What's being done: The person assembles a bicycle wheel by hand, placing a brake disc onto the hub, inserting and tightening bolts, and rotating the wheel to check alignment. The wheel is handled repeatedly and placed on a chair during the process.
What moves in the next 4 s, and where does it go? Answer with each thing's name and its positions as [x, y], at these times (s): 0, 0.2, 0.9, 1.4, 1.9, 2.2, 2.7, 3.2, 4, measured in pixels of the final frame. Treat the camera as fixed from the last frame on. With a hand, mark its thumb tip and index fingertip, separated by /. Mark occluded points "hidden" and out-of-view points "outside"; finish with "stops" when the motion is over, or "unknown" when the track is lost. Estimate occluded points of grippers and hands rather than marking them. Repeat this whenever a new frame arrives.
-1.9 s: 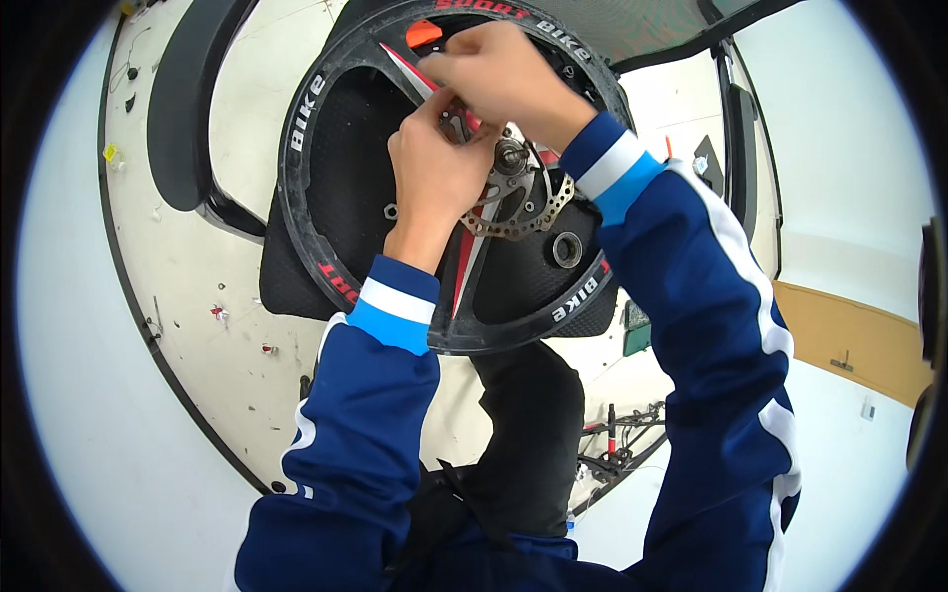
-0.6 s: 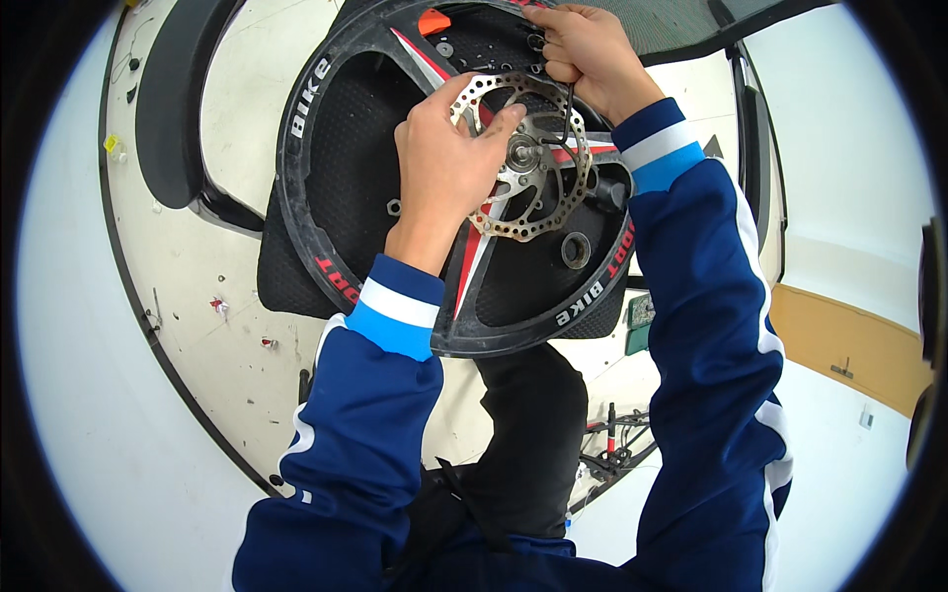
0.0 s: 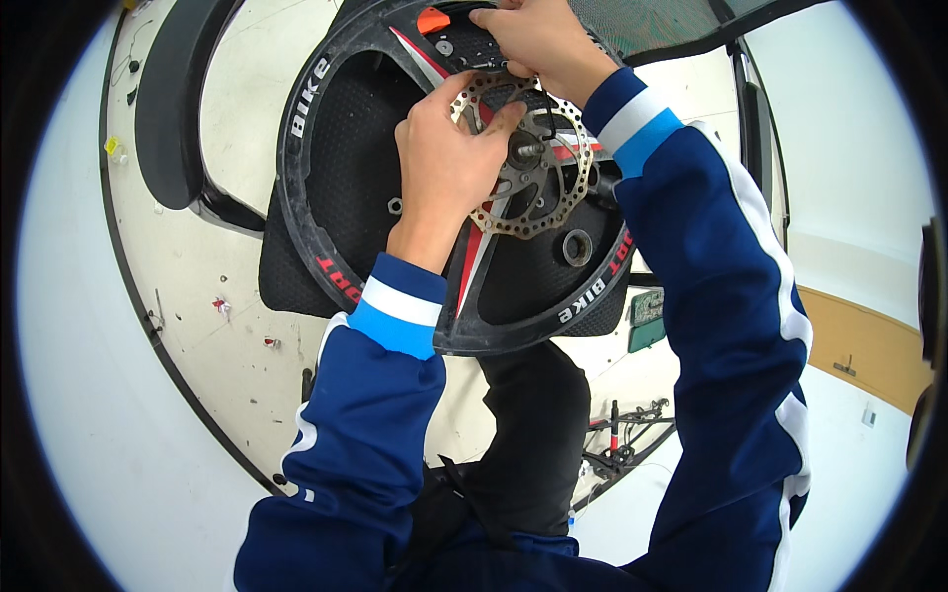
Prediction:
black L-shaped hex key: [550, 111] [544, 112] [607, 109] [605, 110] [567, 84] [576, 106] [571, 121] [547, 114] [556, 115]
left hand: [530, 105]/[488, 84] [534, 107]/[494, 87] [519, 110]/[475, 86] [508, 100]/[465, 71] [551, 122]/[541, 106] [539, 101]/[525, 85] [490, 101]/[471, 88] stops
right hand: [485, 11]/[491, 29] [486, 6]/[487, 23] [614, 9]/[653, 47] [609, 6]/[645, 43] outside/[625, 19] [609, 1]/[612, 43] [578, 15]/[582, 48] [538, 5]/[546, 39] [519, 6]/[536, 42]

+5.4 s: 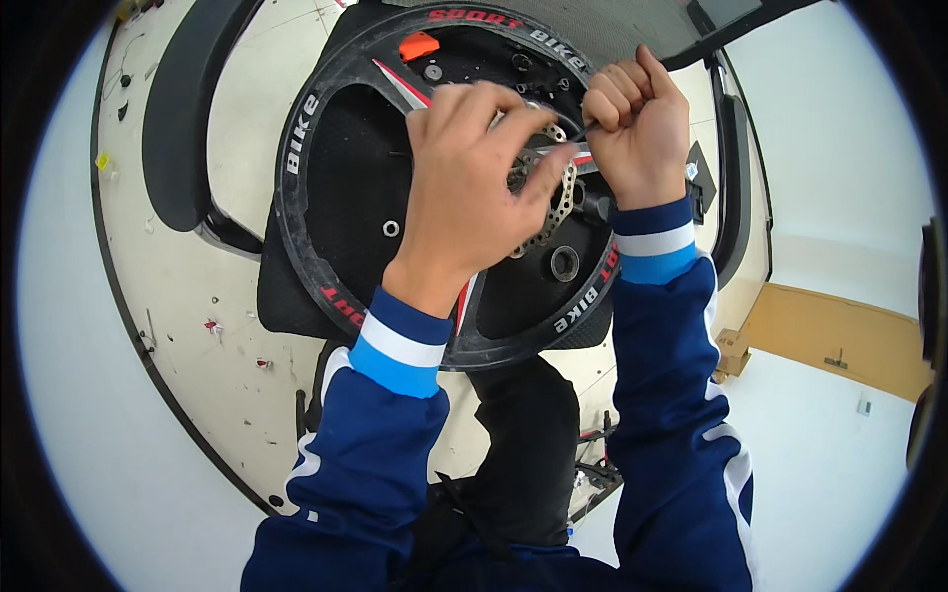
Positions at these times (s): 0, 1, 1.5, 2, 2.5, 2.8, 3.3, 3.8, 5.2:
black L-shaped hex key: [584, 130] [543, 153] [547, 154] [540, 139] [559, 136] [547, 131] [537, 126] [529, 126] [523, 116]
left hand: [546, 144]/[536, 114] [501, 150]/[501, 126] [528, 174]/[524, 154] [533, 157]/[520, 152] [541, 164]/[529, 155] [498, 134]/[492, 114] [466, 118]/[454, 113] [457, 120]/[451, 115] [470, 124]/[465, 103]
right hand: [642, 48]/[649, 96] [562, 58]/[570, 96] [516, 53]/[527, 86] [530, 57]/[550, 78] [584, 58]/[606, 88] [545, 41]/[554, 55] [511, 51]/[513, 55] [501, 58]/[501, 63] [446, 35]/[451, 46]

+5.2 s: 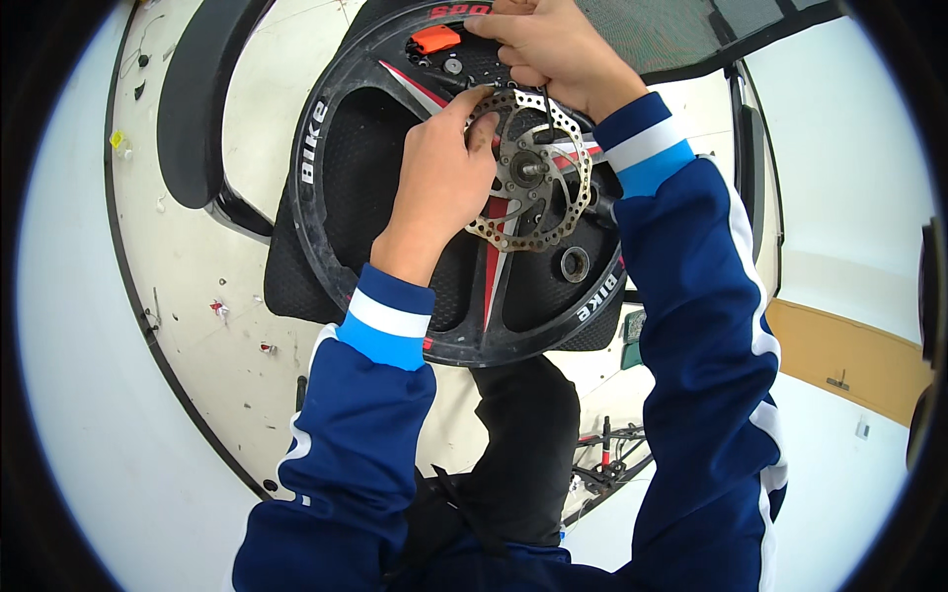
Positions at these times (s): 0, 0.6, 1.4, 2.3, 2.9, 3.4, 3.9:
black bicycle wheel with silver brake disc: [472, 178] [471, 179] [465, 181] [484, 181] [485, 182] [492, 185] [498, 181]
black L-shaped hex key: [548, 112] [546, 115] [528, 111] [627, 129] [614, 155] [606, 194] [613, 201]
left hand: [494, 117]/[489, 95] [503, 117]/[495, 96] [521, 133]/[513, 109] [516, 175]/[507, 154] [451, 148]/[438, 160] [458, 150]/[437, 142] [465, 110]/[453, 98]
right hand: [474, 26]/[478, 37] [485, 27]/[485, 38] [446, 9]/[474, 21] [598, 119]/[606, 130] [580, 152]/[576, 166] [578, 190]/[576, 215] [580, 196]/[579, 225]

